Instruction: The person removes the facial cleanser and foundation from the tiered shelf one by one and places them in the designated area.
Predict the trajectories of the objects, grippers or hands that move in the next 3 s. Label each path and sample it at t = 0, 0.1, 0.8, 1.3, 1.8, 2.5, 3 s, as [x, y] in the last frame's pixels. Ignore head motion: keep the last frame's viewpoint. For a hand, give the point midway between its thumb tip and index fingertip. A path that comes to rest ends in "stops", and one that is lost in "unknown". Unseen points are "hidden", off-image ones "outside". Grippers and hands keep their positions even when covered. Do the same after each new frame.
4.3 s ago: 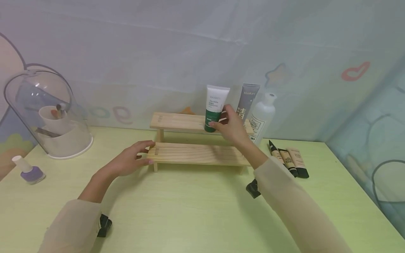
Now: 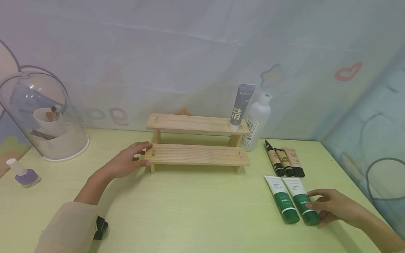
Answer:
right hand: [298, 196] [299, 196] [300, 182] [286, 176] [274, 160] [252, 140] [241, 126]

